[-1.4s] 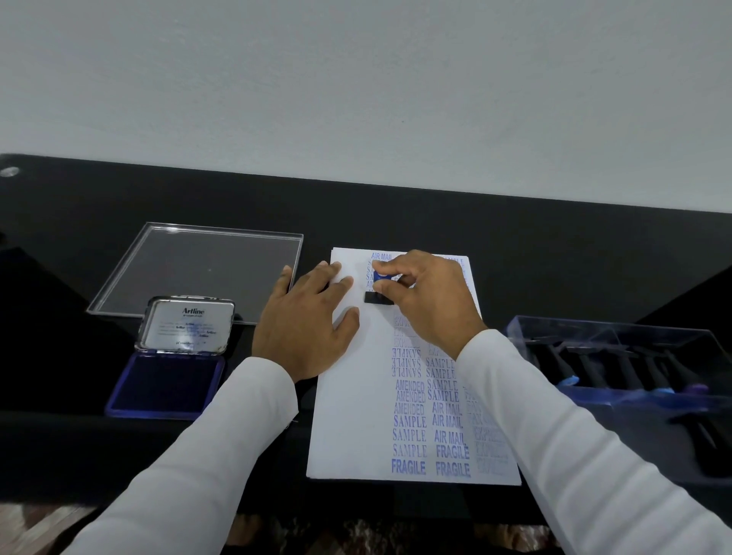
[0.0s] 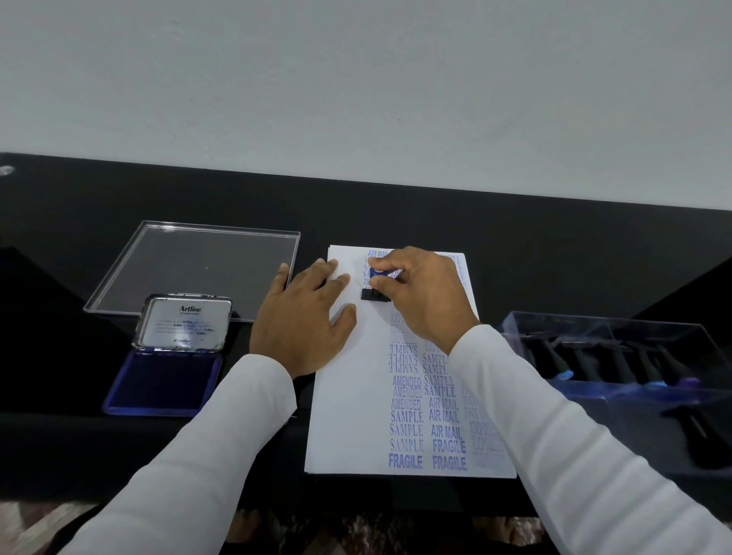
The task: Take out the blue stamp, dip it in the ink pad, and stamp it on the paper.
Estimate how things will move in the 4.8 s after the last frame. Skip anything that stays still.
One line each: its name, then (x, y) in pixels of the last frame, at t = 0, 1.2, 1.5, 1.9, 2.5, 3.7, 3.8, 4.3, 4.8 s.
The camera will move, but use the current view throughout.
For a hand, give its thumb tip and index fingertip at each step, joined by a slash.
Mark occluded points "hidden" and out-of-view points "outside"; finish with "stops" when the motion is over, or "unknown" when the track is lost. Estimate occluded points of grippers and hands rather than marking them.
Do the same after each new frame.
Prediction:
blue-topped black rubber stamp: (376, 286) (377, 286) (377, 285) (376, 286) (374, 287) (421, 280) (420, 284) (420, 289) (465, 306)
left hand: (353, 305)/(343, 276) (353, 304)/(342, 278) (353, 304)/(342, 278) (354, 305)/(343, 279) (353, 304)/(342, 279) (353, 304)/(343, 274) (354, 304)/(344, 274) (353, 304)/(344, 275) (390, 315)/(380, 280)
right hand: (372, 274)/(374, 261) (371, 275)/(372, 263) (373, 274)/(374, 262) (375, 273)/(374, 265) (375, 272)/(375, 268) (438, 263)/(436, 245) (438, 266)/(433, 252) (438, 271)/(432, 262) (487, 284)/(481, 272)

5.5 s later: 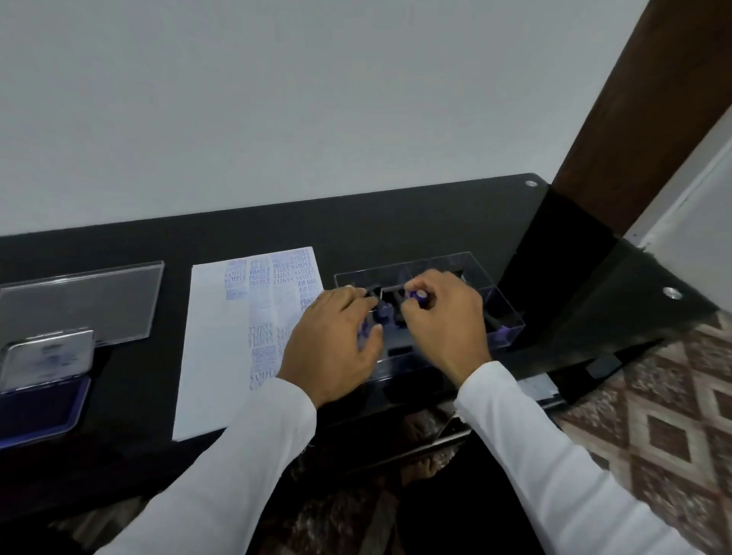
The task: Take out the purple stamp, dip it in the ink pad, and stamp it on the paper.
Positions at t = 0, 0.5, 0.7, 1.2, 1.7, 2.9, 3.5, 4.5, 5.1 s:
blue-topped black rubber stamp: (412, 298) (406, 324) (404, 327) (391, 352) (391, 352) (391, 352) (391, 352) (391, 352) hidden
purple-topped black rubber stamp: (495, 327) (495, 327) (495, 327) hidden hidden hidden (375, 305) (66, 369) (35, 378)
left hand: (376, 326)/(373, 301) (380, 339)/(376, 315) (379, 338)/(375, 315) (392, 331)/(389, 308) (447, 325)/(438, 300) (446, 327)/(437, 301) (359, 320)/(351, 300) outside outside
right hand: (411, 299)/(406, 294) (420, 331)/(409, 327) (416, 325)/(412, 332) (437, 317)/(426, 323) (485, 312)/(488, 311) (475, 309)/(469, 299) (388, 283)/(390, 281) (8, 377)/outside outside

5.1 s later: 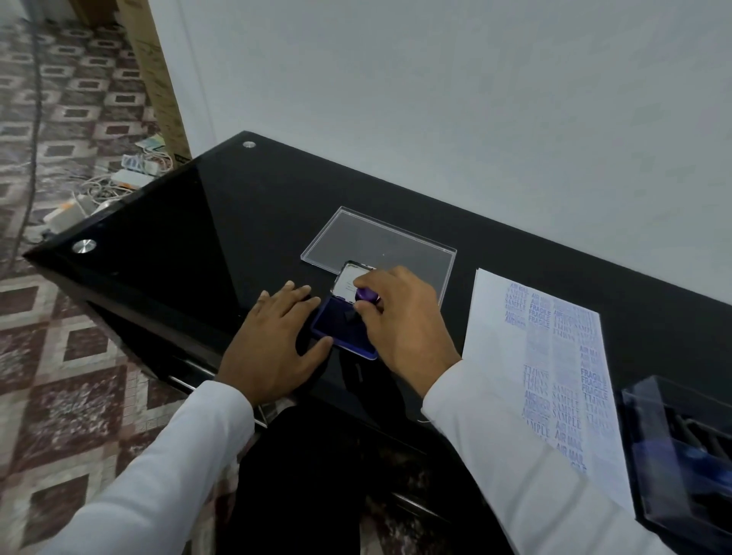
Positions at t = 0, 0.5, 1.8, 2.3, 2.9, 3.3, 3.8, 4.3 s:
purple-topped black rubber stamp: (364, 302) (357, 308) (352, 313) (354, 312) (359, 314) (351, 312) (355, 312) (357, 313)
right hand: (360, 295)/(357, 274) (353, 303)/(348, 286) (358, 309)/(353, 297) (354, 302)/(350, 293) (354, 307)/(353, 298) (358, 303)/(351, 284) (357, 306)/(350, 288) (357, 310)/(353, 290)

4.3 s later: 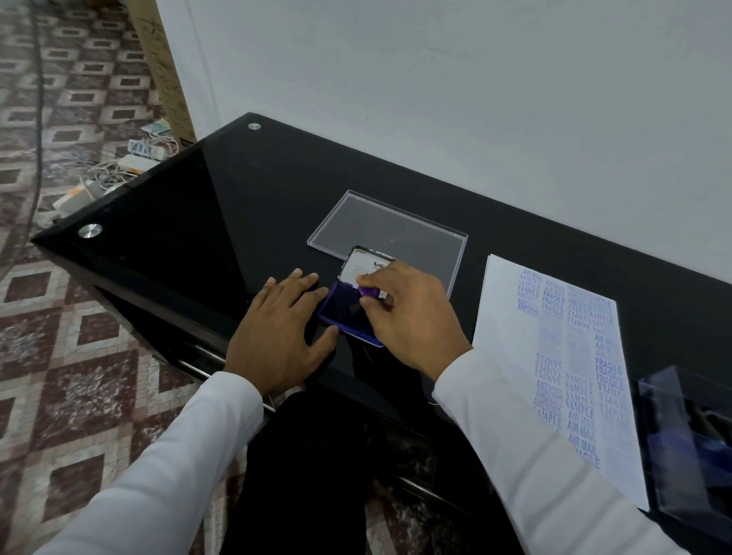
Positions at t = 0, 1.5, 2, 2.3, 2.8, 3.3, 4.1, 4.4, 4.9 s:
purple-topped black rubber stamp: (365, 300) (539, 308) (556, 303) (544, 305) stops
left hand: (336, 326)/(324, 288) (491, 320)/(482, 284) (508, 311)/(504, 286) (505, 317)/(496, 294) stops
right hand: (365, 296)/(360, 276) (545, 297)/(545, 277) (564, 290)/(563, 273) (552, 291)/(551, 276) (548, 292)/(548, 279) (547, 294)/(547, 281) (545, 296)/(545, 285) stops

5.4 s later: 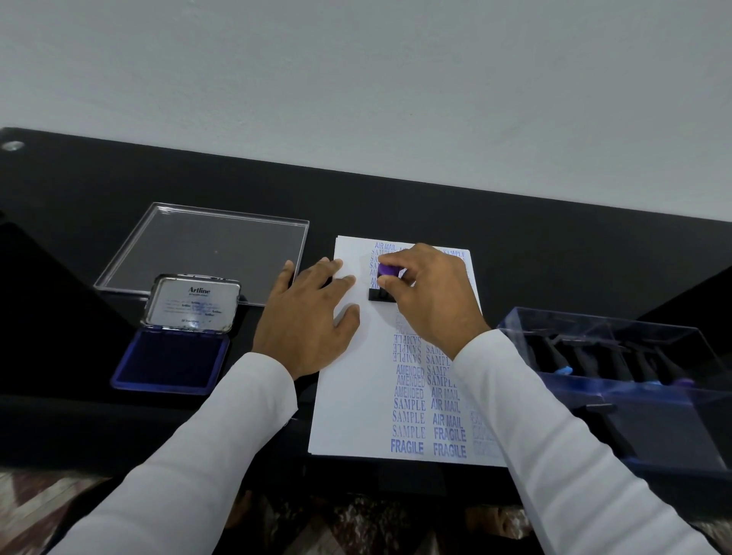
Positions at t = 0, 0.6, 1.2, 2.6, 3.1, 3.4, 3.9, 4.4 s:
purple-topped black rubber stamp: (385, 283) (386, 283) (385, 283) (421, 278) (421, 277) (396, 275) (247, 304) (144, 340)
left hand: (356, 306)/(347, 281) (356, 305)/(346, 282) (355, 305)/(347, 281) (356, 303)/(349, 277) (355, 304)/(348, 278) (338, 301)/(331, 273) (179, 353)/(169, 309) (112, 391)/(107, 342)
right hand: (383, 273)/(384, 255) (383, 275)/(384, 257) (383, 274)/(384, 255) (444, 258)/(445, 253) (444, 257)/(445, 252) (419, 255)/(420, 248) (263, 277)/(265, 267) (139, 334)/(137, 313)

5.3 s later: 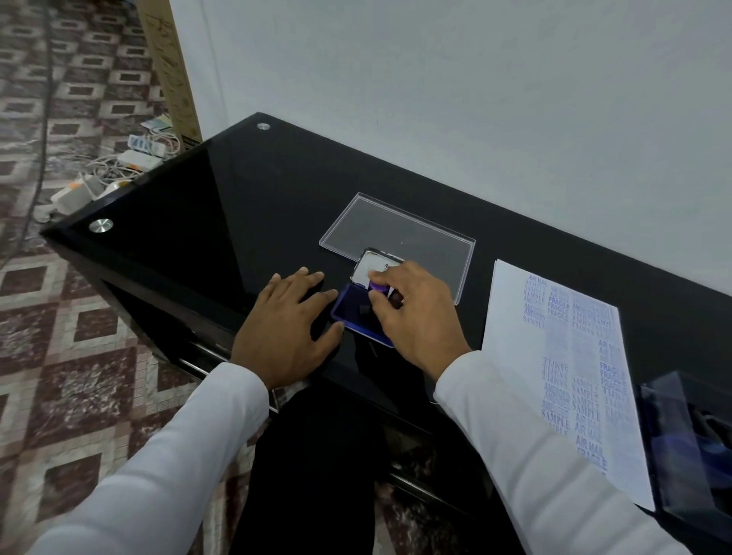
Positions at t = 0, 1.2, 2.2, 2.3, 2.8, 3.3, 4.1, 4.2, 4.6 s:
purple-topped black rubber stamp: (375, 295) (373, 295) (379, 300) (379, 300) (377, 300) (376, 298) (535, 315) (552, 317) (567, 315)
left hand: (341, 322)/(332, 291) (341, 322)/(333, 293) (341, 321)/(334, 291) (340, 322)/(333, 291) (341, 322)/(333, 291) (341, 322)/(334, 291) (488, 327)/(476, 290) (503, 330)/(491, 295) (520, 323)/(513, 296)
right hand: (373, 290)/(374, 272) (374, 285)/(374, 266) (373, 299)/(376, 289) (373, 299)/(376, 288) (376, 296)/(376, 282) (376, 293)/(375, 273) (538, 307)/(540, 289) (556, 310)/(558, 292) (571, 306)/(573, 291)

